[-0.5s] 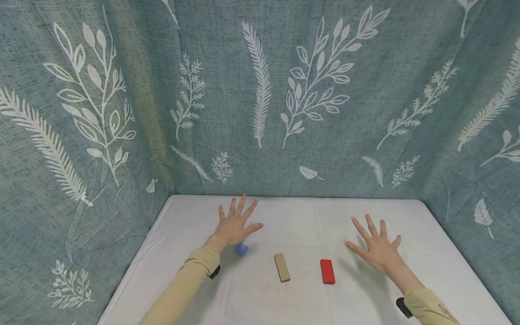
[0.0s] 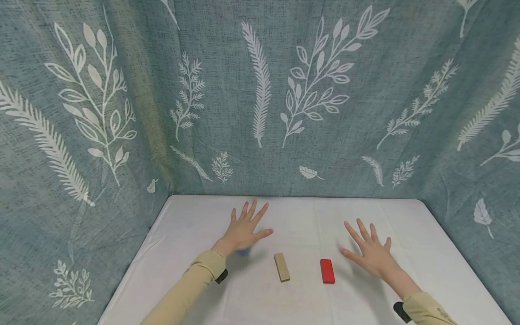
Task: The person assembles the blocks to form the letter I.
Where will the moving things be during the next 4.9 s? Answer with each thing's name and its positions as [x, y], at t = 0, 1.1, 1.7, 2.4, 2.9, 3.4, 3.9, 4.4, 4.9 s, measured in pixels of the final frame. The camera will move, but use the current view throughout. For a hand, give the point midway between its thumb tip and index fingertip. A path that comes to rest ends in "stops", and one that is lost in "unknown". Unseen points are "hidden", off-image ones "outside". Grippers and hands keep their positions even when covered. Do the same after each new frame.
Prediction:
left hand: [259, 215] [273, 234] [273, 247] [271, 258] stops
right hand: [330, 233] [322, 242] [317, 248] [314, 260] [315, 265] [316, 267] [316, 267] [316, 267] [314, 263]

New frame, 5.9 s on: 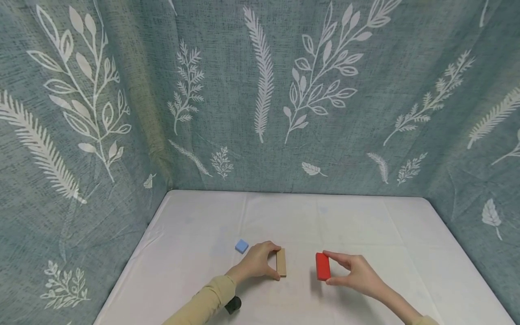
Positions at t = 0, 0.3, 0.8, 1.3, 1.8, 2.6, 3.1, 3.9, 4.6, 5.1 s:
red rectangular block: [323, 266] [320, 272] [315, 281] [312, 288] [312, 291] stops
right hand: [312, 263] [309, 267] [304, 277] [301, 284] [299, 286] [299, 289] [298, 288] [299, 286] [303, 277] [299, 285]

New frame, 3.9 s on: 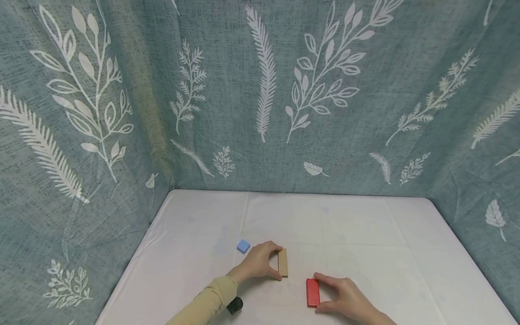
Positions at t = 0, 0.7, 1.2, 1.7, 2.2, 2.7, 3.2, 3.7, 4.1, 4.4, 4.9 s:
plain wooden rectangular block: [282, 262] [282, 263] [283, 262] [282, 262] [283, 262] [283, 263] [282, 263] [284, 258] [286, 252] [290, 245] [298, 237]

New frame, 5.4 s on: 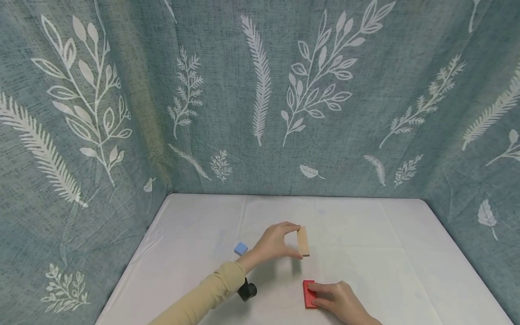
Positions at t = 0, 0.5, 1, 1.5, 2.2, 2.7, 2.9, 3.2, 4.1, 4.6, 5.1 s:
plain wooden rectangular block: [303, 241] [307, 247] [307, 254] [307, 263] stops
left hand: [291, 239] [295, 245] [294, 252] [295, 260] stops

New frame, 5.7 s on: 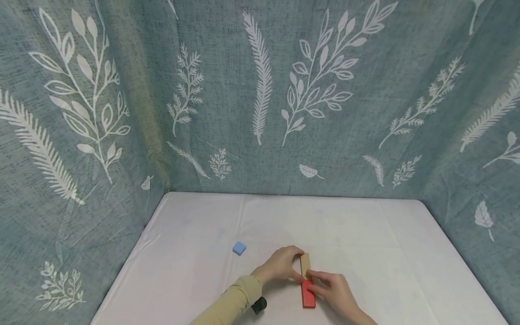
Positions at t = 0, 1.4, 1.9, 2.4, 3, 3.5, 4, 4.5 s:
left hand: [293, 264] [292, 259] [284, 242] [265, 230] [246, 226] [234, 233] [229, 244] [230, 247]

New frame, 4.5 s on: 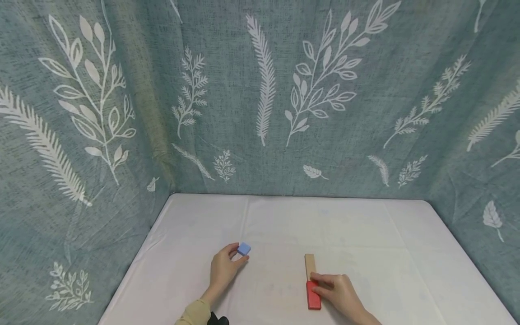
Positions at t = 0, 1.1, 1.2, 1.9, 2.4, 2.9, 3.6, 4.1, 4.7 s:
small blue square block: [244, 249] [244, 249] [244, 248] [244, 249] [245, 248] [247, 242] [253, 235] [259, 226] [268, 216]
left hand: [234, 248] [233, 248] [233, 248] [232, 248] [233, 248] [235, 241] [239, 233] [246, 225] [254, 215]

